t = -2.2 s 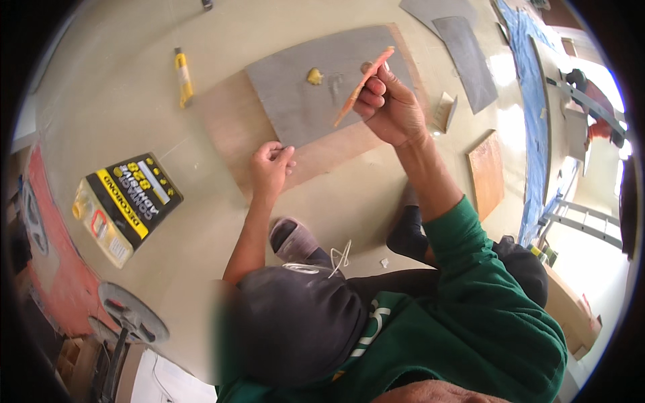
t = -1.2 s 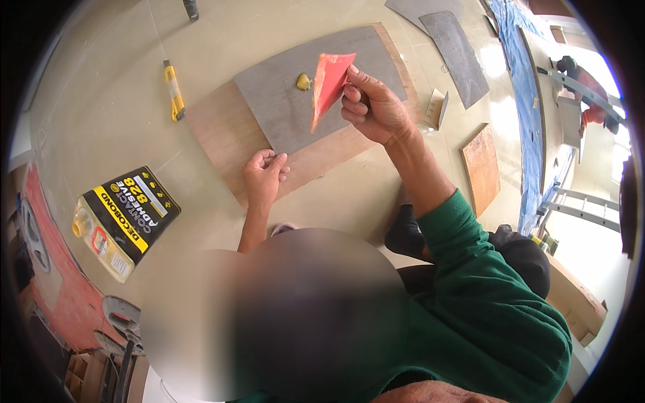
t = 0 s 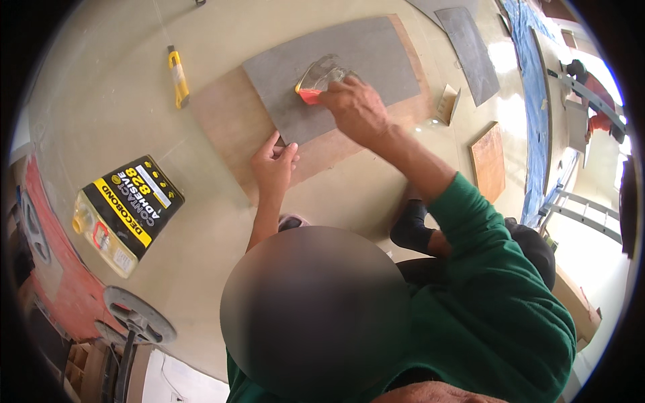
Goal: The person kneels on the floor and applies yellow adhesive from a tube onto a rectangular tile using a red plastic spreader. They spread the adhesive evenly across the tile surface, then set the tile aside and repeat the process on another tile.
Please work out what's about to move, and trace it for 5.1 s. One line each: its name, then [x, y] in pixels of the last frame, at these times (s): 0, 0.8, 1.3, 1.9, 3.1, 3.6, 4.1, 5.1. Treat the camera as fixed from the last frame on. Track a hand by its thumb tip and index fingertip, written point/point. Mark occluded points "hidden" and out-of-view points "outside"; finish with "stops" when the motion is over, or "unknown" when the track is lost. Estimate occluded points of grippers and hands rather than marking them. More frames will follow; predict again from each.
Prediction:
red plastic spreader: [310, 96] [280, 79] [265, 85] [245, 91] [225, 86] [280, 109] [274, 77] [332, 79]
right hand: [338, 102]/[322, 98] [298, 101]/[288, 96] [285, 96]/[275, 92] [263, 108]/[259, 105] [240, 105]/[236, 98] [304, 127]/[292, 115] [285, 98]/[282, 94] [338, 99]/[332, 93]

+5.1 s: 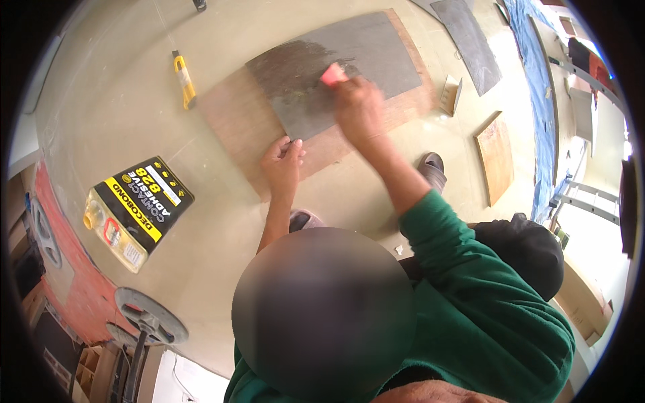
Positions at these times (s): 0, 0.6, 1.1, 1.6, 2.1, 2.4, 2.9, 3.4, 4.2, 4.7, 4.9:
red plastic spreader: [334, 76] outside [429, 27] [436, 20] outside outside outside outside outside outside outside
black and yellow contact adhesive can: [138, 211] [138, 211] [142, 202] [121, 155] [289, 33] outside outside outside outside outside outside
left hand: [298, 141]/[292, 138] [247, 173]/[250, 165] [167, 190]/[140, 212] [136, 194]/[79, 191] [217, 66]/outside outside outside outside outside outside outside
right hand: [341, 94]/[335, 89] [387, 4]/[371, 3] [435, 25]/[431, 21] [437, 10]/[438, 12] outside outside outside outside outside outside outside

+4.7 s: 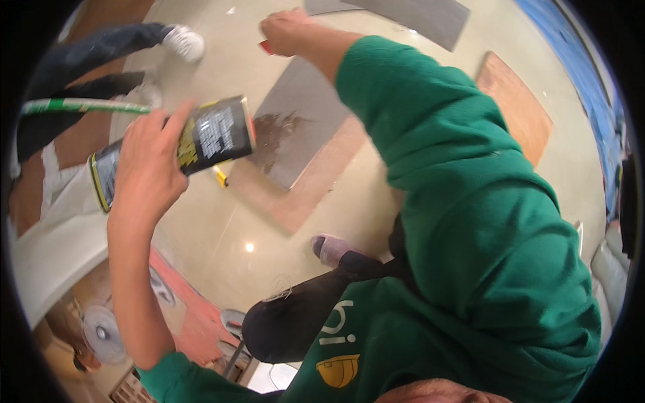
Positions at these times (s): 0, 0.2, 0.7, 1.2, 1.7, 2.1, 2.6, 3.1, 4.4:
red plastic spreader: [266, 46] [265, 48] [262, 52] [260, 25] [247, 45] [253, 42] [247, 50] [255, 45] [269, 46]
black and yellow contact adhesive can: [174, 149] [187, 143] [178, 148] [194, 141] [187, 156] [186, 154] [186, 154] [191, 147] [193, 145]
left hand: [165, 161]/[187, 106] [174, 156]/[200, 98] [171, 163]/[198, 98] [173, 155]/[204, 96] [170, 172]/[197, 108] [169, 163]/[199, 106] [164, 171]/[200, 103] [168, 163]/[205, 99] [167, 158]/[208, 96]
right hand: [267, 45]/[272, 38] [266, 38]/[269, 38] [222, 60]/[223, 59] [260, 24]/[267, 21] [243, 38]/[248, 35] [251, 37]/[257, 32] [250, 37]/[251, 40] [259, 34]/[259, 37] [269, 32]/[270, 34]

